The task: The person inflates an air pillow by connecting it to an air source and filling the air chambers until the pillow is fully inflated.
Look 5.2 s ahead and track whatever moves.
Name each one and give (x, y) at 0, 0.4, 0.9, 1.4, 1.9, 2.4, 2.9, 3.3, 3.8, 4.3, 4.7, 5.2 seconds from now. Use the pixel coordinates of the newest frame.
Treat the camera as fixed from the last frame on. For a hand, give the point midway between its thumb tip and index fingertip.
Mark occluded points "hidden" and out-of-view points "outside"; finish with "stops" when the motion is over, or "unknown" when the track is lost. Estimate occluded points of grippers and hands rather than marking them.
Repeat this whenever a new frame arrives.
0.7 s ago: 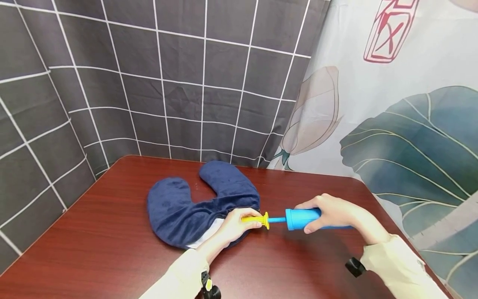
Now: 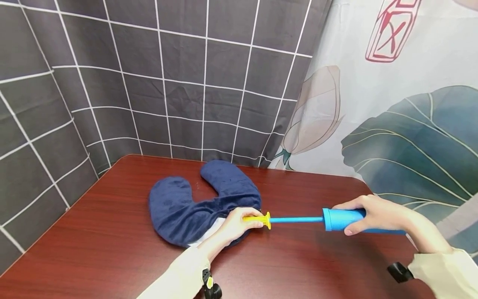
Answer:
blue hand pump with yellow nozzle: (334, 220) (322, 219) (297, 219) (283, 220) (296, 221) (323, 221) (333, 220) (311, 220) (286, 220) (291, 219) (313, 218) (334, 219)
right hand: (343, 220) (327, 221) (298, 221) (283, 224) (298, 225) (328, 225) (336, 224) (313, 223) (285, 223) (292, 222) (316, 222) (340, 222)

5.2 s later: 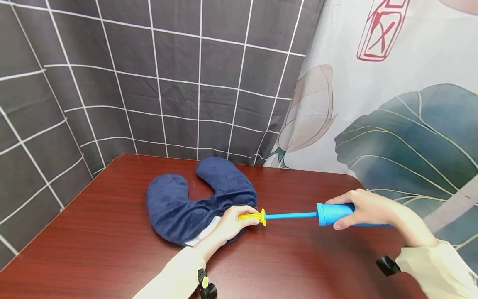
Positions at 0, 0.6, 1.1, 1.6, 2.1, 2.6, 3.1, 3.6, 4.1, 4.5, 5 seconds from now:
blue hand pump with yellow nozzle: (327, 214) (303, 215) (278, 216) (286, 215) (314, 214) (328, 214) (301, 212) (278, 213) (283, 212) (304, 212) (328, 213)
right hand: (333, 217) (304, 218) (277, 219) (286, 219) (317, 217) (331, 217) (302, 215) (276, 217) (284, 215) (306, 215) (332, 214)

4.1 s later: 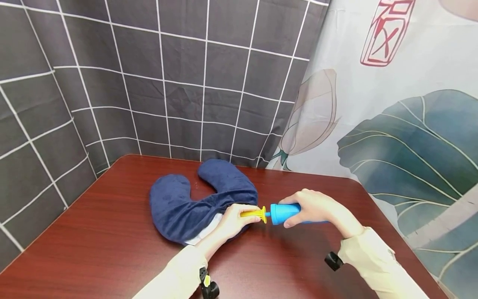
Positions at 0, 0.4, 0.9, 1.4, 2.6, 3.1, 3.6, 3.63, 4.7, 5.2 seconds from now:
blue hand pump with yellow nozzle: (285, 214) (306, 215) (330, 216) (323, 217) (279, 215) (294, 215) (317, 215) (318, 215) (304, 213) (280, 214)
right hand: (286, 217) (308, 218) (334, 217) (327, 219) (277, 218) (295, 217) (321, 218) (322, 218) (305, 216) (279, 217)

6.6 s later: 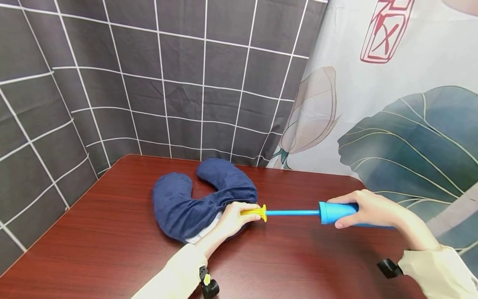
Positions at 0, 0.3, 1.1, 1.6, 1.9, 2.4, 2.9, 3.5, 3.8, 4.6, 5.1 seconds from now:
blue hand pump with yellow nozzle: (330, 213) (327, 214) (282, 212) (281, 212) (291, 211) (314, 213) (328, 213) (303, 212) (285, 212) (291, 209) (318, 210)
right hand: (334, 215) (330, 216) (281, 215) (280, 214) (290, 214) (317, 215) (332, 214) (303, 215) (284, 214) (291, 212) (322, 212)

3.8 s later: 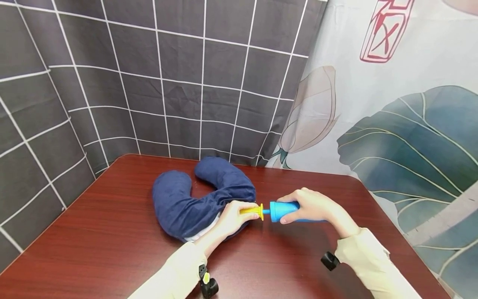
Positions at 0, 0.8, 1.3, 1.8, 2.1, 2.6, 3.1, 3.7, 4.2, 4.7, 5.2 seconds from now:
blue hand pump with yellow nozzle: (285, 212) (291, 209) (318, 210) (329, 212) (317, 213) (289, 210) (282, 211) (304, 210) (330, 210) (323, 211) (297, 207)
right hand: (283, 214) (290, 212) (321, 212) (334, 213) (319, 215) (288, 212) (280, 214) (306, 213) (335, 212) (326, 212) (297, 209)

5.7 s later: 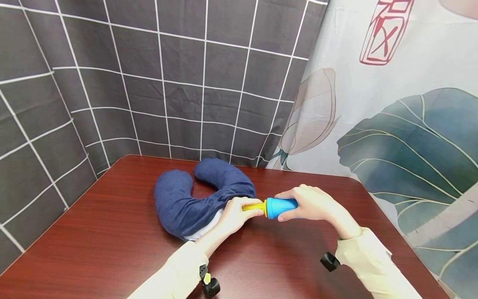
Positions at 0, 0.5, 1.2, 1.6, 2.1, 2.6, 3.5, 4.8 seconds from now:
blue hand pump with yellow nozzle: (282, 208) (299, 208) (322, 210) (337, 211) (321, 208) (293, 206) (298, 205) (336, 205)
right hand: (280, 211) (299, 210) (326, 212) (344, 211) (324, 210) (292, 209) (299, 207) (343, 205)

